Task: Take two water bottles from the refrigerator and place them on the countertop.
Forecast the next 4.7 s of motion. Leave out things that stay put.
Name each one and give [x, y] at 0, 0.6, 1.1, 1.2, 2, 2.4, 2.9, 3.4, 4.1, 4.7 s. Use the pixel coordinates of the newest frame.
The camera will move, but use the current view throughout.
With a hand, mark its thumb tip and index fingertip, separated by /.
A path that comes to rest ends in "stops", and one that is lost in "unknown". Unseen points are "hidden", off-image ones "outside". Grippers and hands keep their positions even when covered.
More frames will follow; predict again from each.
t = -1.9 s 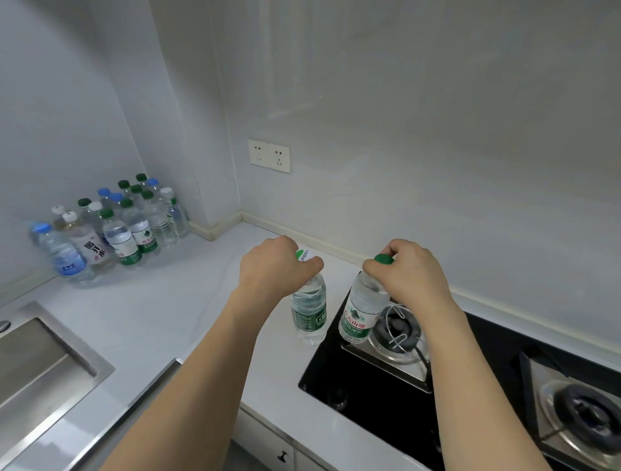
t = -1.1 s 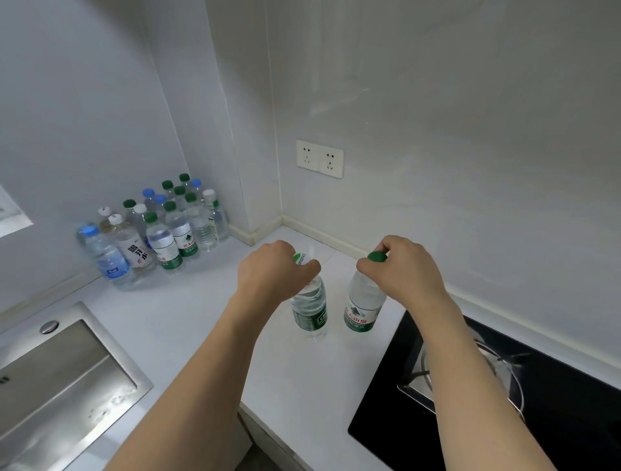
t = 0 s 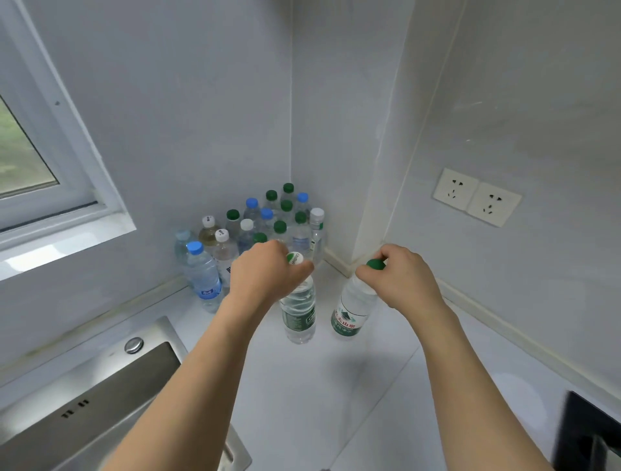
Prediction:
clear water bottle with white-and-green cap and dark green label: [298, 305] [252, 283] [218, 286] [214, 291] [221, 302] [225, 302] [226, 300] [223, 298] [215, 282] [215, 282]
green-capped water bottle with white and green label: [354, 302] [291, 252] [224, 250] [217, 253] [215, 258] [217, 255] [221, 253] [224, 262] [235, 279] [247, 297]
left hand: [302, 260]/[276, 267] [246, 235]/[226, 247] [205, 236]/[182, 248] [199, 241]/[179, 253] [211, 266]/[194, 267] [216, 267]/[203, 266] [216, 268]/[205, 265] [216, 268]/[203, 267] [250, 281]/[250, 248] [450, 352]/[457, 309]
right hand: [362, 270]/[375, 272] [297, 239]/[309, 239] [243, 239]/[255, 238] [237, 241]/[249, 241] [234, 256]/[239, 255] [229, 255]/[237, 253] [228, 253]/[234, 251] [224, 259]/[236, 244] [289, 302]/[306, 270] [505, 424]/[535, 387]

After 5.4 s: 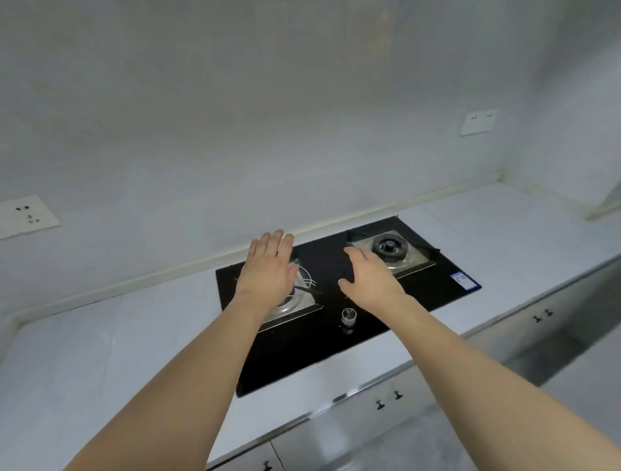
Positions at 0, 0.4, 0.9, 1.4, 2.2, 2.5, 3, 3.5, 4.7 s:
left hand: [294, 264]/[287, 236] [385, 244]/[381, 217] [448, 216]/[448, 193] [502, 198]/[507, 178] outside outside outside outside outside
right hand: [340, 276]/[346, 243] [432, 267]/[438, 239] [496, 237]/[507, 213] [549, 220]/[564, 201] outside outside outside outside outside

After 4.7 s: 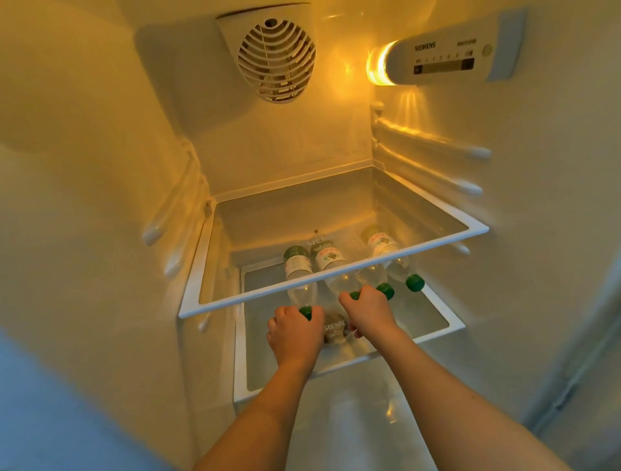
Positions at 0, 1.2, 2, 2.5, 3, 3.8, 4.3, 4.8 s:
green-capped water bottle with white and green label: [300, 278] [298, 304] [269, 465] outside hidden hidden hidden hidden
green-capped water bottle with white and green label: [336, 269] [351, 291] [387, 393] outside outside hidden hidden hidden
left hand: [312, 307]/[301, 314] [298, 321]/[309, 336] [218, 413]/outside outside unknown
right hand: [346, 295]/[350, 313] [364, 301]/[358, 321] [400, 330]/[421, 342] outside outside unknown

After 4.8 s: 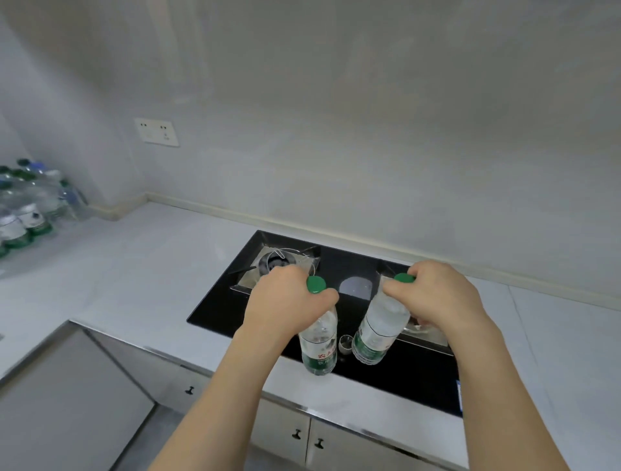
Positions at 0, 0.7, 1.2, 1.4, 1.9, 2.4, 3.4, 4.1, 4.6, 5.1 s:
green-capped water bottle with white and green label: [318, 333] [196, 285] [167, 235] [155, 226] [91, 220] [69, 221] [45, 198] [36, 199] [47, 193] [50, 194]
green-capped water bottle with white and green label: [381, 324] [246, 269] [199, 218] [188, 213] [129, 206] [102, 205] [74, 182] [52, 183] [58, 183] [59, 184]
left hand: [328, 289]/[301, 296] [201, 247]/[171, 254] [166, 210]/[144, 211] [151, 205]/[130, 206] [90, 197]/[67, 198] [72, 197]/[46, 197] [40, 180]/[20, 183] [35, 184]/[25, 188] [48, 182]/[38, 184] [46, 182]/[39, 184]
right hand: [386, 286]/[409, 296] [251, 237]/[273, 245] [204, 200]/[221, 200] [194, 197]/[208, 195] [139, 189]/[154, 190] [117, 188]/[129, 186] [83, 173]/[94, 170] [52, 177]/[66, 175] [59, 178]/[67, 175] [57, 180]/[65, 177]

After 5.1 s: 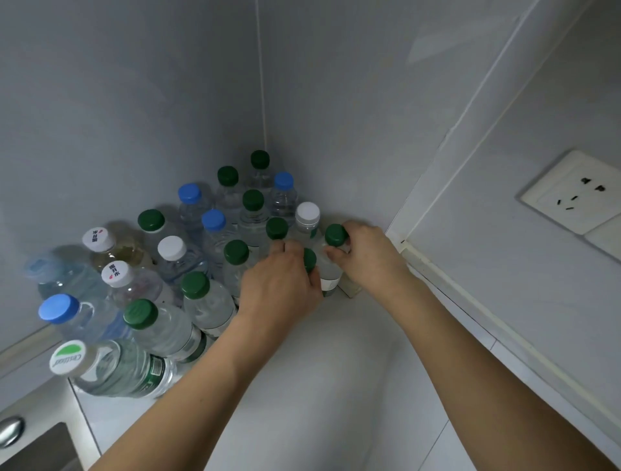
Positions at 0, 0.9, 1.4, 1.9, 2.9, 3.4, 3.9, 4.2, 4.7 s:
green-capped water bottle with white and green label: [307, 279] [314, 318] [314, 318] hidden hidden hidden hidden hidden hidden
green-capped water bottle with white and green label: [329, 262] [342, 289] [342, 289] hidden hidden hidden hidden hidden hidden
left hand: [312, 261]/[295, 253] [505, 456]/[486, 392] outside outside unknown
right hand: [325, 246]/[341, 244] outside outside outside unknown

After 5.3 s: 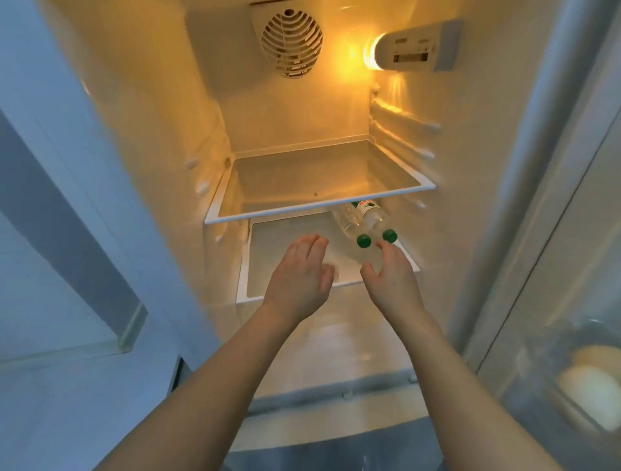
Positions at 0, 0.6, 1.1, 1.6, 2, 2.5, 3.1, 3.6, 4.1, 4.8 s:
green-capped clear water bottle without a label: [350, 222] [350, 222] [354, 222] [344, 217] [344, 221] [338, 230] [294, 274] [237, 353] outside hidden
green-capped water bottle with white and green label: [376, 218] [376, 218] [375, 215] [370, 212] [370, 214] [383, 235] [364, 256] [306, 321] [138, 468] outside
left hand: [331, 264]/[325, 241] [351, 244]/[348, 250] [373, 236]/[354, 250] [358, 232]/[346, 245] [355, 232]/[342, 242] [333, 238]/[342, 254] [274, 237]/[265, 263] [216, 298]/[187, 324] outside unknown
right hand: [368, 261]/[376, 239] [381, 240]/[386, 237] [380, 234]/[390, 232] [375, 231]/[392, 228] [376, 231]/[388, 218] [392, 238]/[396, 240] [384, 231]/[388, 236] [294, 278]/[310, 280] [111, 417]/[133, 408] outside

